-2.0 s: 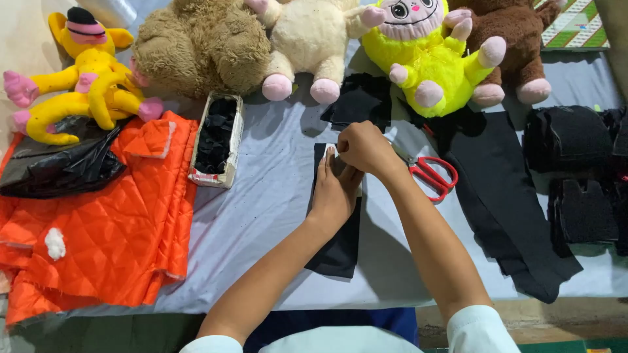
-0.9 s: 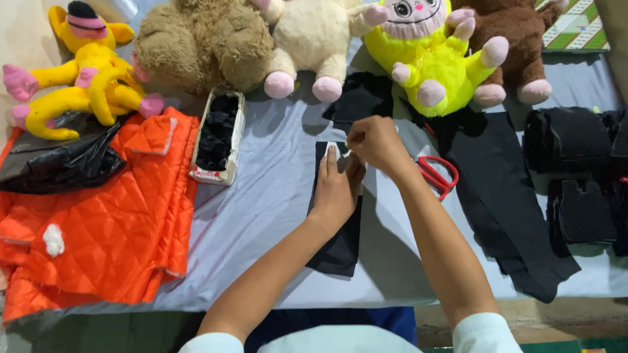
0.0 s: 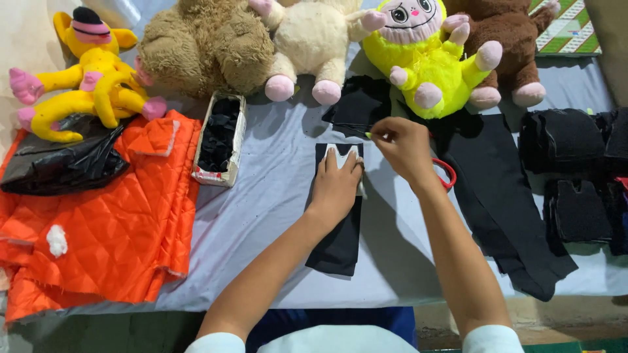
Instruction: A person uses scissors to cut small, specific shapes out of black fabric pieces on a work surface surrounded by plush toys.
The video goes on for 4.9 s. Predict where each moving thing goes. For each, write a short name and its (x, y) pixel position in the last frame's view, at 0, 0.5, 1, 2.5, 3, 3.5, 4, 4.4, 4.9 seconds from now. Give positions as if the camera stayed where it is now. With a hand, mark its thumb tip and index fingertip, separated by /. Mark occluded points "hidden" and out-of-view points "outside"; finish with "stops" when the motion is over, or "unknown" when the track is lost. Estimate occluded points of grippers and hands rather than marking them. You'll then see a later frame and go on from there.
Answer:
small yellow-green tailor's chalk: (368, 134) (357, 186) hidden (371, 192) (365, 197) (370, 197) (374, 197) (378, 197) hidden
left hand: (348, 179)/(358, 163) (342, 160)/(354, 164) (326, 171)/(345, 170) (332, 205)/(353, 165) (329, 206)/(353, 164) (336, 184)/(351, 163) (349, 189)/(347, 172) (353, 185)/(348, 171) (358, 186)/(355, 180)
right hand: (375, 135)/(369, 127) (358, 189)/(351, 185) (324, 194)/(327, 198) (374, 193)/(369, 193) (373, 197)/(373, 198) (378, 204)/(363, 201) (376, 211)/(367, 207) (385, 200)/(377, 197) (348, 156)/(339, 154)

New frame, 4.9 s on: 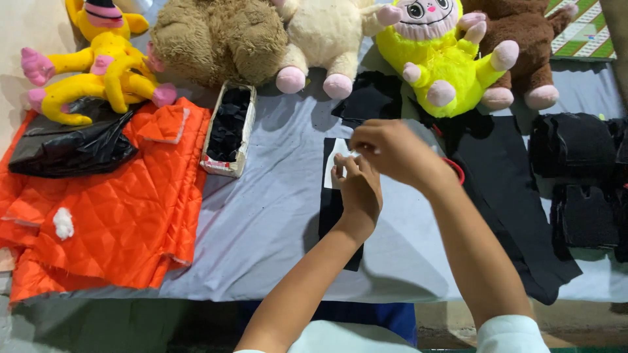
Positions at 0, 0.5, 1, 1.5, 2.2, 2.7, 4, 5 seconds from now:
left hand: (367, 183)/(363, 176) (372, 181)/(371, 177) (371, 183)/(370, 181) (368, 187)/(369, 185) (365, 192)/(368, 192) (363, 194)/(366, 197) (359, 195)/(362, 192) (371, 191)/(366, 171)
right hand: (360, 151)/(351, 149) (329, 177)/(329, 178) (328, 181)/(327, 183) (333, 184)/(330, 188) (328, 167)/(330, 169) (329, 170)/(329, 173) (330, 159)/(328, 160) (337, 148)/(337, 145)

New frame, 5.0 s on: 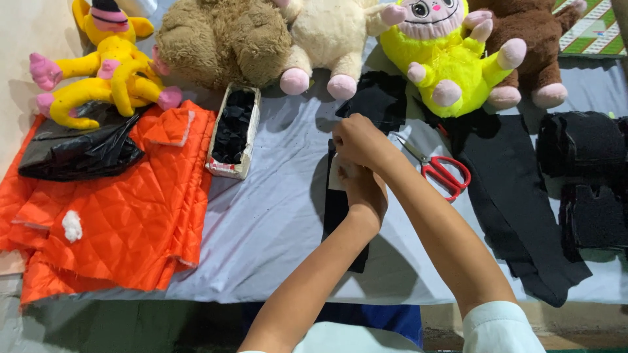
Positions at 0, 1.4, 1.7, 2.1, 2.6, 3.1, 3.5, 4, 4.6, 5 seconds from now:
red-handled scissors: (436, 170) (436, 170) (436, 170) (436, 170) (436, 170) (436, 170) (439, 175) (435, 169) (427, 161) (389, 157)
black fabric strip: (336, 208) (336, 208) (336, 208) (336, 208) (336, 208) (336, 208) (336, 208) (336, 208) (350, 207) (353, 208)
white paper pattern template: (336, 176) (336, 176) (336, 176) (323, 152) (319, 133) stops
small yellow-green tailor's chalk: hidden hidden (347, 133) (372, 133) (370, 140) (334, 136) (307, 132) (315, 133) stops
left hand: (375, 192)/(370, 172) (378, 183)/(367, 169) (374, 187)/(367, 171) (343, 175)/(337, 160) (357, 150)/(360, 136) (308, 125)/(312, 121) (308, 132)/(307, 121) (354, 155)/(350, 142) (355, 158)/(361, 150) (354, 154)/(354, 138)
right hand: (340, 148)/(340, 145) (349, 128)/(352, 134) (351, 128)/(348, 128) (375, 134)/(374, 128) (374, 140)/(372, 137) (408, 133)/(409, 129) (428, 153)/(427, 146) (429, 179)/(430, 156) (414, 164)/(412, 142) (378, 145)/(379, 146)

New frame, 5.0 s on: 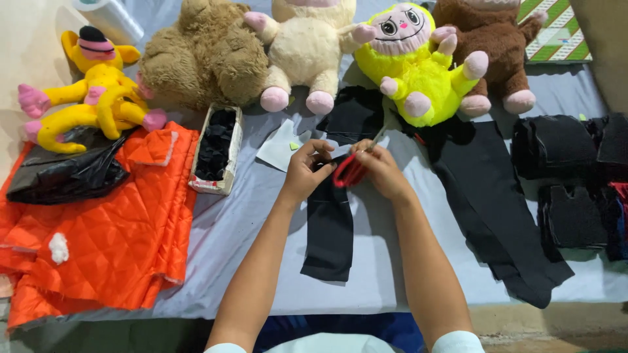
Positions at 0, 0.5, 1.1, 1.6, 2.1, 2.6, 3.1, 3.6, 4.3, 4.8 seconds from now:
red-handled scissors: (355, 165) (356, 180) (358, 168) (373, 162) (366, 172) (362, 173) (362, 165) (358, 176) stops
black fabric strip: (330, 216) (328, 217) (328, 214) (326, 209) (323, 204) (323, 204) (320, 196) stops
left hand: (333, 164)/(331, 148) (330, 165)/(329, 140) (335, 159)/(337, 141) (328, 154)/(332, 143) (323, 149)/(324, 136) (329, 154)/(322, 133) (322, 141)/(312, 121) (327, 146)/(316, 119) (334, 151)/(323, 123) (334, 151)/(322, 125)
right hand: (355, 154)/(356, 155) (339, 174)/(338, 162) (350, 172)/(352, 157) (366, 152)/(366, 145) (377, 162)/(350, 141) (367, 160)/(353, 141) (365, 169)/(351, 141) (348, 180)/(340, 155) stops

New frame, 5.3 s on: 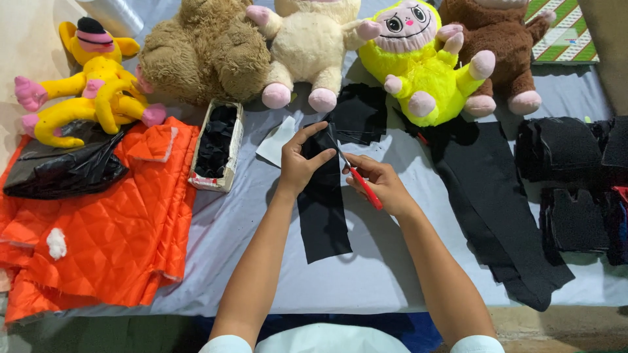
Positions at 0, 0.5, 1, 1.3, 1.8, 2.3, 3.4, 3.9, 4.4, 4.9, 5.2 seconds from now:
red-handled scissors: (358, 178) (358, 179) (356, 178) (355, 178) (356, 178) (361, 178) (361, 177) (362, 177) (386, 160) (390, 156) (390, 154)
black fabric strip: (321, 194) (321, 194) (321, 194) (321, 194) (322, 194) (323, 196) (324, 198) (324, 199) (324, 214) stops
left hand: (336, 150)/(325, 123) (335, 149)/(323, 121) (333, 147)/(320, 119) (333, 146)/(318, 117) (332, 146)/(317, 118) (342, 155)/(329, 122) (348, 157)/(335, 121) (348, 158)/(335, 122) (361, 183)/(354, 132) (343, 166)/(348, 159) (338, 161)/(342, 151)
right hand: (346, 181)/(342, 156) (346, 182)/(342, 155) (344, 182)/(343, 154) (343, 182)/(341, 152) (348, 173)/(336, 155) (350, 171)/(338, 156) (347, 173)/(345, 150) (347, 172)/(345, 150) (375, 149)/(381, 134) (384, 142)/(386, 131) (383, 141)/(385, 130)

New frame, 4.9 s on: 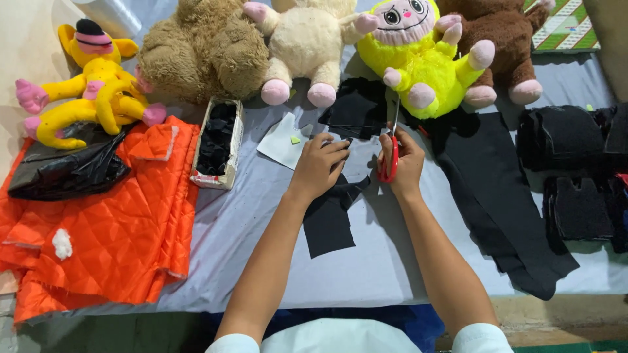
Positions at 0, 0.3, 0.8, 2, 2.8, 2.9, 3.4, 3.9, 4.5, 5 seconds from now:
red-handled scissors: (391, 149) (391, 147) (388, 146) (374, 165) (368, 167) (369, 166) (362, 168) (368, 165) (369, 176) (358, 179)
black fabric strip: (329, 212) (329, 212) (329, 212) (325, 204) (326, 202) (325, 202) (326, 200) (322, 190) (317, 187) (317, 188)
left hand: (344, 160)/(349, 154) (339, 155)/(343, 146) (256, 129)/(238, 115) (340, 155)/(341, 164) (329, 148)/(329, 134) (328, 151)/(339, 147) (335, 146)/(332, 139) (326, 138)/(333, 131) (323, 140)/(318, 120) (328, 149)/(325, 122)
right hand: (384, 135)/(387, 124) (383, 134)/(385, 123) (380, 135)/(383, 124) (363, 153)/(358, 144) (352, 160)/(357, 145) (353, 159)/(358, 145) (349, 164)/(347, 142) (354, 165)/(347, 145) (355, 171)/(343, 159) (341, 181)/(336, 169)

